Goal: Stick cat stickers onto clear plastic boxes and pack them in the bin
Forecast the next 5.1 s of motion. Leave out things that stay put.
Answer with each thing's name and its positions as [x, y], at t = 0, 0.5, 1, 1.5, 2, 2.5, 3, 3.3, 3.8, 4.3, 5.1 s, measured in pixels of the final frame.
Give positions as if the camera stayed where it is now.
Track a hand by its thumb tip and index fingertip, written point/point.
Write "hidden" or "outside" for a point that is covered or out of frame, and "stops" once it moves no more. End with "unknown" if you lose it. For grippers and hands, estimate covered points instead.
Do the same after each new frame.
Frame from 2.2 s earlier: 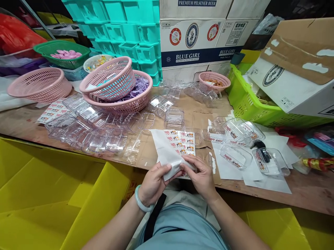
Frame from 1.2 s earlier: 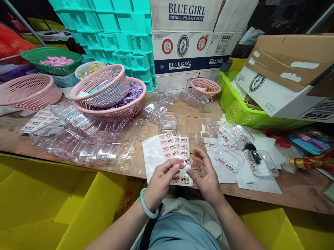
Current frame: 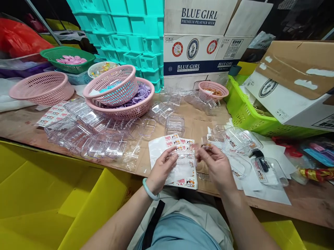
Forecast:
white cat sticker backing sheet: [166, 153] [166, 153] [166, 153] [166, 153] [166, 153] [166, 153] [170, 163] [169, 162] [169, 171] [169, 170] [177, 163]
clear plastic box: [184, 157] [180, 163] [180, 163] [180, 163] [181, 164] [190, 167] [304, 168] [279, 158] stops
cat sticker: [201, 147] [190, 160] [187, 163] [187, 162] [186, 165] [192, 171] [305, 170] [278, 158] stops
left hand: [176, 153]/[176, 146] [174, 157]/[176, 151] [174, 159]/[176, 152] [175, 159]/[177, 152] [182, 163]/[179, 154] [191, 172]/[188, 159] [162, 149]/[152, 136] [161, 146]/[151, 134] [163, 159]/[170, 156] [172, 167]/[175, 162] [180, 160]/[184, 159]
right hand: [200, 150]/[199, 149] [192, 158]/[191, 166] [190, 162]/[189, 167] [189, 161]/[189, 166] [191, 161]/[192, 168] [198, 168]/[198, 154] [278, 160]/[307, 163] [232, 153]/[239, 145] [173, 176]/[175, 159] [180, 172]/[178, 165] [181, 168]/[179, 155]

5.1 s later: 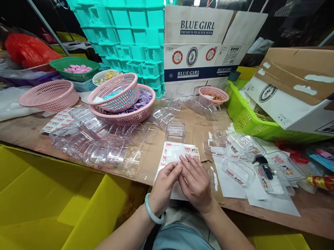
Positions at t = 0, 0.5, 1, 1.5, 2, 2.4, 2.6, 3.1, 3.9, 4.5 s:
white cat sticker backing sheet: [177, 170] [184, 172] [185, 175] stops
clear plastic box: [149, 132] [147, 131] [170, 153] [186, 170] [185, 166] [181, 166] [180, 167] [178, 169] [194, 169] [275, 145]
cat sticker: hidden [189, 151] [191, 132] [190, 140] [200, 145] [192, 166] [187, 168] [184, 169] [194, 175] [276, 145]
left hand: [180, 167]/[185, 166] [160, 139]/[158, 133] [174, 159]/[169, 158] [177, 163]/[186, 163] [175, 165]/[179, 153] [174, 165]/[176, 155] [173, 163]/[177, 155] [173, 164]/[176, 155] [191, 175]/[190, 159] [180, 164]/[175, 152]
right hand: [181, 175]/[179, 161] [193, 153]/[192, 150] [170, 158]/[192, 133] [184, 186]/[195, 139] [190, 166]/[202, 145] [195, 162]/[195, 165] [187, 164]/[188, 168] [184, 165]/[185, 169] [201, 175]/[199, 160] [261, 141]/[277, 136]

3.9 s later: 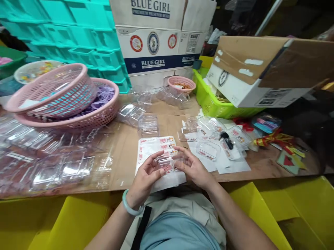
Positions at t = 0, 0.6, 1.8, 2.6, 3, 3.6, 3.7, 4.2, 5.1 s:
white cat sticker backing sheet: [163, 165] [163, 165] [163, 165] [177, 163] stops
clear plastic box: [168, 161] [232, 122] hidden hidden hidden hidden hidden hidden hidden
clear plastic box: hidden hidden hidden [174, 95] [177, 96] [168, 113] [170, 114] [166, 115] [157, 148]
cat sticker: [170, 167] [233, 122] hidden hidden hidden hidden hidden hidden hidden
cat sticker: hidden hidden [178, 149] [168, 146] [185, 94] [177, 101] [178, 102] [180, 105] [177, 121]
left hand: [166, 168]/[165, 151] [157, 159]/[151, 148] [156, 158]/[158, 153] [159, 149]/[163, 150] [148, 118]/[147, 112] [161, 127]/[165, 109] [163, 125]/[170, 109] [161, 123]/[166, 108] [158, 139]/[160, 147]
right hand: [176, 164]/[174, 150] [223, 121]/[233, 114] [182, 146]/[177, 146] [164, 149]/[165, 146] [177, 108]/[187, 96] [171, 109]/[175, 100] [173, 111]/[176, 101] [175, 109]/[179, 102] [170, 150]/[179, 122]

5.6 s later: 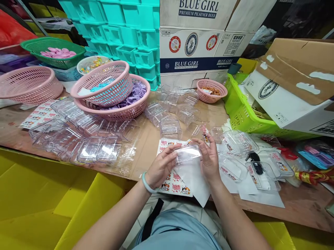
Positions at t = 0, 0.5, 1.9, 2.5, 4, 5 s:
white cat sticker backing sheet: [194, 175] [194, 175] [194, 175] [194, 175] [190, 176] [189, 181]
clear plastic box: [187, 153] [178, 154] [185, 152] [217, 164] hidden hidden
cat sticker: [205, 135] [185, 156] [183, 154] [208, 168] hidden hidden
left hand: [177, 153]/[181, 145] [175, 155]/[178, 146] [180, 158]/[179, 147] [192, 167]/[191, 150] [182, 152]/[180, 153] [181, 152]/[181, 154]
right hand: [201, 143]/[206, 133] [187, 154]/[187, 157] [197, 150]/[203, 146] [227, 161]/[225, 149] [182, 163]/[183, 150] [183, 155]/[182, 153]

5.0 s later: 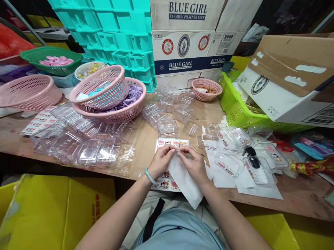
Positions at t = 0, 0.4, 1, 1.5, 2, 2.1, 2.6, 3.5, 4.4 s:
white cat sticker backing sheet: [186, 177] [184, 172] [176, 172] stops
clear plastic box: [192, 128] [192, 128] [192, 128] [192, 126] [177, 155] [175, 156] [179, 158] [176, 157] [204, 163]
cat sticker: [178, 147] [188, 146] [186, 145] [200, 113] [203, 156] [203, 150] [189, 143] [180, 157] [206, 166]
left hand: [178, 149]/[178, 152] [174, 146]/[176, 147] [184, 146]/[186, 148] [193, 153]/[194, 146] [176, 140]/[177, 140] [172, 143]/[176, 146] [173, 154]/[175, 146] [170, 153]/[174, 146] [178, 163]/[180, 149]
right hand: [180, 152]/[179, 151] [194, 145]/[192, 144] [185, 155]/[191, 138] [198, 119]/[199, 111] [179, 163]/[184, 152] [179, 162]/[195, 141] [180, 166]/[185, 138] [180, 154]/[180, 158] [217, 162]/[217, 148]

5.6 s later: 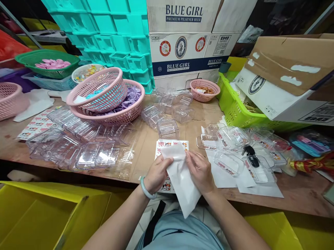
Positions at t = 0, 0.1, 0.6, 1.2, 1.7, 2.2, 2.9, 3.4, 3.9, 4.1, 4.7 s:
white cat sticker backing sheet: [182, 177] [183, 175] [175, 169] stops
clear plastic box: [182, 114] [182, 114] [182, 114] [181, 113] [186, 131] [177, 157] [174, 159] [175, 160] [184, 158] [195, 165] [262, 134]
cat sticker: hidden [193, 151] [185, 145] [199, 129] [209, 117] [187, 149] [181, 160] [181, 159] [188, 160] [195, 171] [262, 135]
left hand: [176, 157]/[178, 153] [175, 155]/[177, 152] [182, 151]/[186, 148] [183, 151]/[185, 149] [179, 139]/[175, 130] [173, 155]/[174, 148] [170, 152]/[174, 147] [174, 155]/[174, 147] [181, 163]/[177, 148] [189, 170]/[188, 153] [164, 153]/[158, 146]
right hand: [187, 156]/[183, 152] [198, 150]/[193, 148] [186, 156]/[182, 144] [190, 114]/[184, 106] [193, 125]/[204, 120] [189, 149]/[188, 151] [182, 160]/[186, 169] [181, 159]/[186, 168] [188, 158]/[196, 143] [206, 163]/[203, 152] [241, 133]/[260, 124]

